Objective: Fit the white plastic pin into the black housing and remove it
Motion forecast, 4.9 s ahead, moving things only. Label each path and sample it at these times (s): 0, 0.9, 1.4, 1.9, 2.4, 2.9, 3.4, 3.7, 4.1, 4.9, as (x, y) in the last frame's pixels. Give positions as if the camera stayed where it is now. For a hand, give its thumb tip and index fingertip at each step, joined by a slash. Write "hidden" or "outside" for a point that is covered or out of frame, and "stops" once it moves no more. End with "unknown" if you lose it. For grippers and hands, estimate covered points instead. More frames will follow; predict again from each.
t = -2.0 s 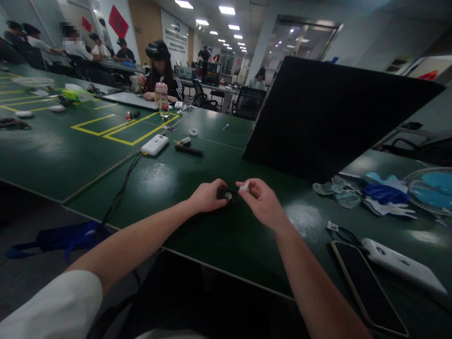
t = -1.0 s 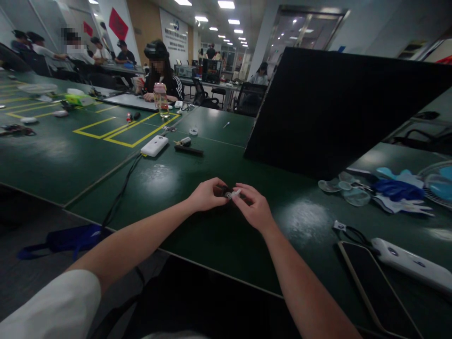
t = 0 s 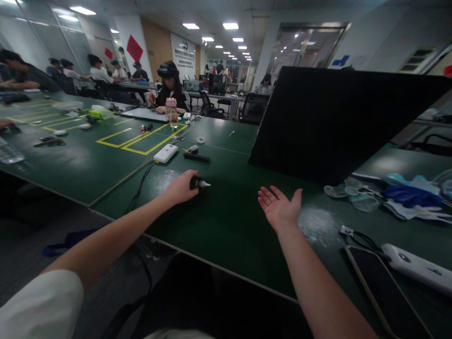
black housing: (196, 183) (196, 169) (253, 198) (222, 178) (230, 193) (232, 198) stops
white plastic pin: (205, 184) (247, 213) (247, 213) (247, 213) (247, 213) (247, 213) (250, 208) (245, 197) (242, 201) (242, 201)
left hand: (197, 189)/(199, 176) (197, 168)/(192, 164) (256, 206)/(252, 193) (223, 179)/(222, 171) (227, 198)/(229, 184) (232, 204)/(234, 190) (230, 202)/(229, 190) (232, 206)/(232, 193) stops
right hand: (300, 189)/(274, 185) (298, 189)/(272, 185) (317, 193)/(286, 186) (243, 199)/(247, 200) (246, 197)/(244, 196) (247, 195)/(249, 182) (250, 210)/(248, 207) (247, 197)/(246, 194) (246, 199)/(246, 198) (287, 189)/(269, 193)

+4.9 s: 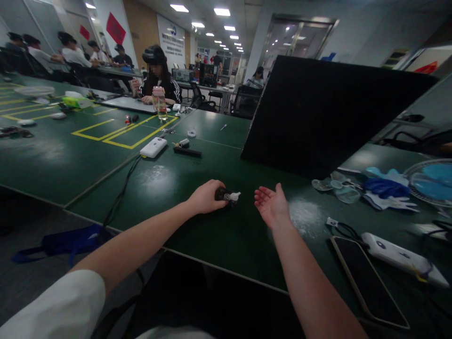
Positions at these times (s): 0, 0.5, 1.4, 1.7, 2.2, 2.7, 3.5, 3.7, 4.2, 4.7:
black housing: (223, 195) (174, 174) (175, 163) (215, 176) (248, 189) (219, 182) (221, 195) stops
white plastic pin: (235, 196) (182, 176) hidden hidden (245, 209) (237, 203) (245, 204) (247, 205) (246, 195) (235, 199)
left hand: (225, 201)/(224, 187) (173, 181)/(178, 169) (178, 164)/(169, 157) (214, 181)/(211, 170) (247, 193)/(244, 179) (218, 186)/(215, 173) (225, 203)/(227, 190) (222, 199)/(223, 186) (222, 198)/(223, 186) (226, 202)/(226, 190)
right hand: (280, 183)/(261, 188) (281, 183)/(262, 186) (283, 181)/(264, 186) (291, 182)/(269, 185) (292, 181)/(270, 186) (233, 203)/(232, 199) (232, 198)/(229, 197) (237, 198)/(239, 195) (240, 199)/(243, 195) (235, 201)/(236, 198)

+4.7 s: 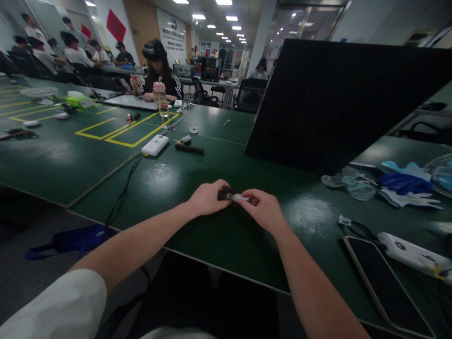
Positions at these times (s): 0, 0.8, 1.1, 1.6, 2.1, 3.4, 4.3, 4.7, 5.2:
black housing: (225, 194) (227, 195) (226, 195) (225, 194) (191, 181) (220, 169) (216, 170) (226, 192) (227, 194)
white plastic pin: (239, 198) (239, 200) (239, 199) (237, 196) (204, 181) hidden (250, 205) (253, 201) (257, 195)
small white ring disc: (230, 196) (231, 198) (230, 198) (230, 196) (195, 182) hidden (242, 203) (240, 193) (231, 196)
left hand: (229, 202)/(229, 188) (231, 205)/(232, 191) (231, 204)/(230, 190) (229, 202)/(229, 188) (197, 188)/(195, 175) (222, 172)/(215, 164) (219, 173)/(213, 163) (226, 198)/(227, 184) (229, 201)/(229, 188)
right hand: (239, 200)/(240, 197) (240, 201)/(238, 201) (255, 186)/(250, 195) (297, 182)/(273, 186) (297, 181)/(271, 185) (300, 181)/(272, 186) (241, 205)/(244, 194) (241, 197)/(241, 196) (247, 195)/(247, 188)

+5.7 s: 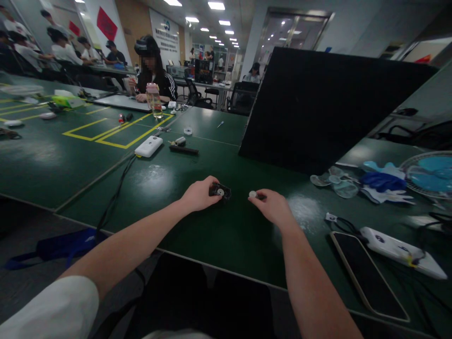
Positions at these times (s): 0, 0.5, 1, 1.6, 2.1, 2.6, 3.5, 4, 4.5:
black housing: (220, 191) (220, 194) (221, 195) (221, 196) (221, 195) (183, 176) (179, 165) (259, 200) (223, 165)
white plastic pin: (253, 195) (235, 197) (234, 197) (234, 200) (234, 198) (192, 179) hidden hidden (249, 207)
small white ring disc: (220, 192) (224, 196) (229, 197) (227, 197) (226, 197) hidden hidden hidden (238, 200)
left hand: (220, 196)/(219, 184) (223, 200)/(222, 187) (226, 203)/(225, 190) (226, 205)/(226, 191) (225, 203)/(224, 190) (185, 184)/(187, 170) (183, 165)/(175, 158) (259, 206)/(256, 191) (224, 169)/(221, 163)
right hand: (249, 197)/(253, 196) (237, 196)/(237, 195) (236, 195)/(236, 194) (231, 202)/(227, 193) (304, 184)/(272, 177) (302, 183)/(275, 181) (297, 179)/(269, 182) (312, 183)/(282, 184) (254, 188)/(254, 187)

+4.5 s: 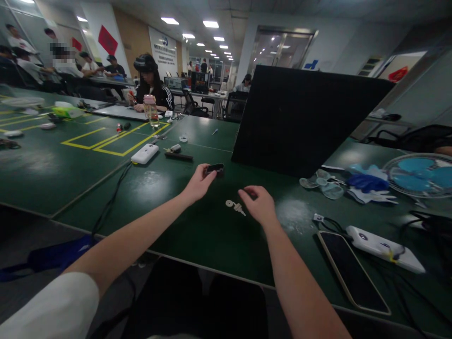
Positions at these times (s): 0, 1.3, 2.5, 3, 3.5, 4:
black housing: (214, 169) (216, 197) (213, 198) (214, 199) (188, 184) (147, 178)
white plastic pin: (239, 209) (240, 195) (221, 199) (223, 197) (195, 185) (153, 182)
small white ring disc: (229, 202) (218, 199) (217, 199) (218, 200) hidden hidden
left hand: (215, 173)/(212, 168) (216, 204)/(216, 191) (217, 204)/(216, 192) (218, 206)/(216, 193) (190, 191)/(189, 178) (145, 181)/(154, 174)
right hand: (243, 190)/(244, 190) (231, 196)/(232, 188) (226, 200)/(225, 199) (284, 186)/(262, 186) stops

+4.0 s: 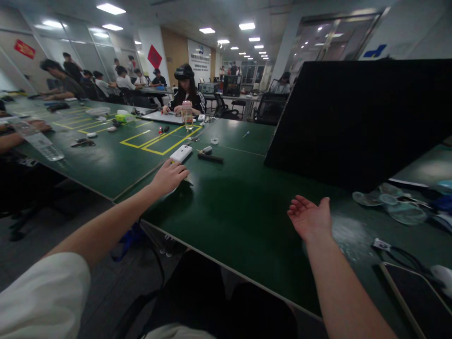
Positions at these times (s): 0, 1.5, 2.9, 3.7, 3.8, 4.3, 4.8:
black housing: (183, 177) (254, 181) (245, 202) stops
white plastic pin: (189, 182) (273, 218) (273, 218) (260, 198) (256, 202) stops
small white ring disc: hidden (252, 221) (247, 203) stops
left hand: (181, 180)/(189, 174) (254, 185)/(249, 178) (246, 209)/(245, 195) stops
right hand: (327, 199)/(300, 196) (304, 194)/(290, 197) (279, 202)/(279, 200) (262, 200)/(262, 197) (259, 202)/(258, 200) (298, 192)/(281, 196) (332, 201)/(298, 198)

